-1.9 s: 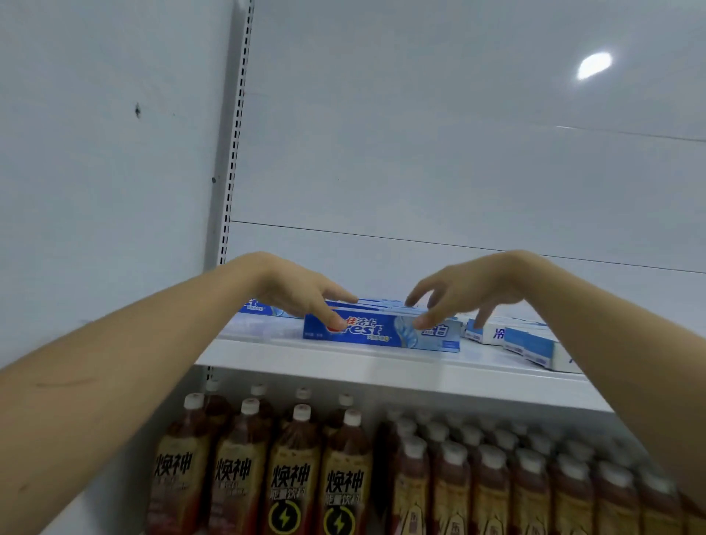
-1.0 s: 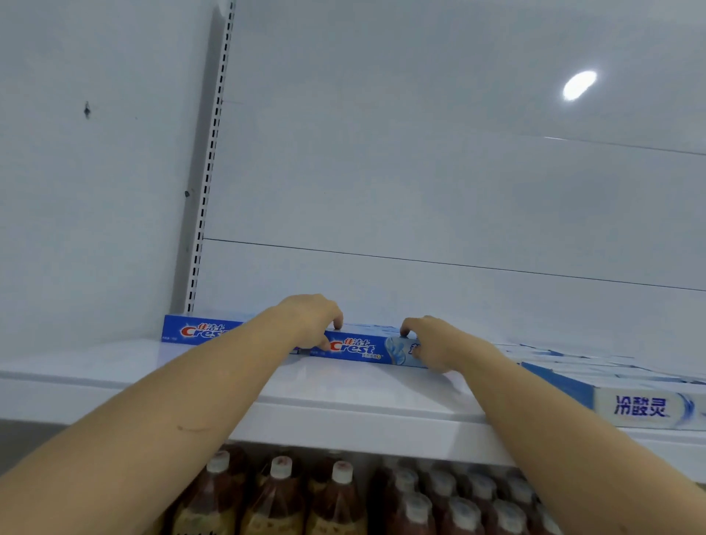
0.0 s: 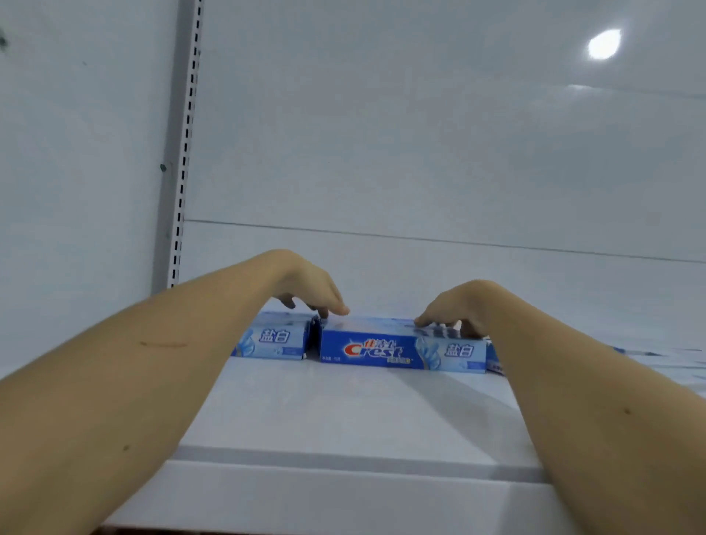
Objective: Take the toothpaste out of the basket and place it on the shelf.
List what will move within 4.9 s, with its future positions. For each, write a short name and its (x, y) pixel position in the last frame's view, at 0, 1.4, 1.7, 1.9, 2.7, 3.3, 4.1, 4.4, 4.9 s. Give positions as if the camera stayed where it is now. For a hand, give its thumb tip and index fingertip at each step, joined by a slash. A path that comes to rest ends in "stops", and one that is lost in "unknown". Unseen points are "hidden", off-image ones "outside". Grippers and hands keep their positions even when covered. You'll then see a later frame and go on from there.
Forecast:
blue Crest toothpaste box: (403, 350) (386, 351) stops
white and blue toothpaste box: outside outside outside outside outside outside (578, 379) (558, 376) (556, 379)
left hand: (351, 309)/(336, 310) (359, 352)/(342, 315) (361, 356)/(346, 314) (359, 357)/(343, 315) outside/(632, 327) outside (632, 385)/(539, 327) (573, 394)/(511, 336) (549, 399)/(492, 333)
right hand: (416, 323)/(435, 325) (429, 318)/(432, 324) (434, 308)/(438, 322) (442, 311)/(440, 325) (705, 292)/(681, 306) outside (658, 324)/(645, 325) (639, 347)/(630, 351) (608, 343)/(613, 347)

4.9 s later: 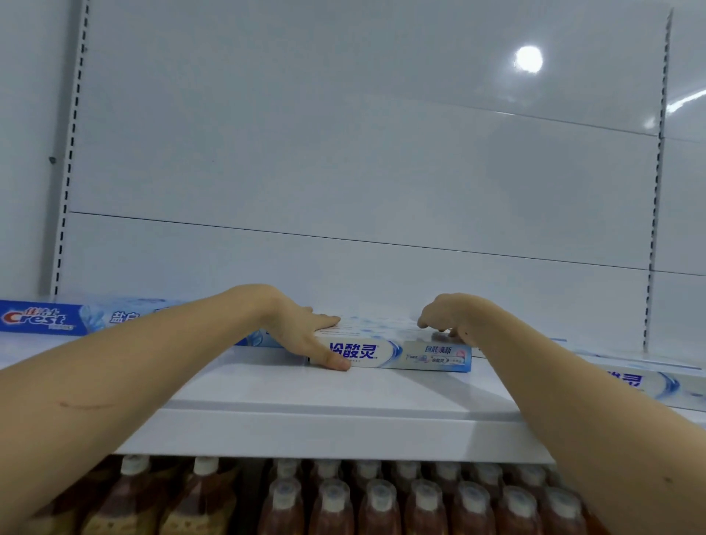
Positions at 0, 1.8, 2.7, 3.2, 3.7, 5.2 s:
white and blue toothpaste box: (656, 385) (656, 385) (656, 385) (656, 385) (656, 385) (580, 364)
left hand: (345, 365)/(335, 315) (318, 296)/(305, 321) (369, 362)/(348, 319) (362, 362)/(345, 319) (513, 366)/(435, 327) (587, 351)/(505, 326)
right hand: (427, 322)/(435, 326) (403, 311)/(405, 320) (420, 313)/(425, 323) (423, 299)/(429, 325) (537, 308)/(503, 311) (609, 360)/(599, 364)

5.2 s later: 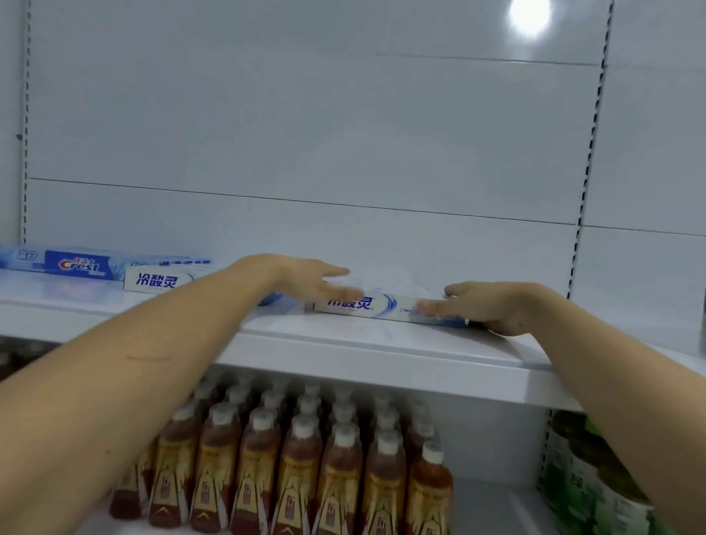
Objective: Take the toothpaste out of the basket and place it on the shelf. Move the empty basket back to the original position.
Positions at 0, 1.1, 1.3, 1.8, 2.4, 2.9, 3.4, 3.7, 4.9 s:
white and blue toothpaste box: (388, 307) (339, 302) (339, 302) (339, 302) (338, 303) (339, 301) (339, 301) (339, 301) hidden
left hand: (369, 289)/(347, 273) (310, 264)/(270, 289) (317, 266)/(274, 283) (327, 259)/(281, 276) (329, 272)/(296, 279) (306, 217)/(286, 235) (190, 273)/(227, 266) outside outside
right hand: (415, 303)/(435, 313) (425, 263)/(429, 273) (403, 269)/(418, 280) (398, 266)/(415, 272) (373, 265)/(394, 277) (355, 228)/(369, 233) (208, 263)/(207, 247) outside outside

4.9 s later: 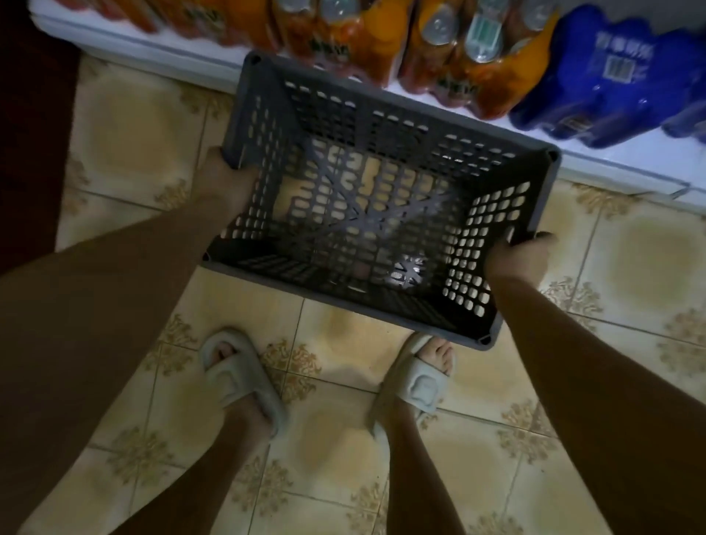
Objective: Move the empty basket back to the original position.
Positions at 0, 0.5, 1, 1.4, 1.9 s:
dark gray plastic basket: (373, 204) (283, 214) (45, 295) outside outside
left hand: (251, 162)/(235, 158) (166, 188)/(165, 207) outside/(3, 384) outside outside
right hand: (506, 240)/(523, 242) (469, 205)/(467, 210) (188, 176)/(201, 170) outside/(15, 201) outside

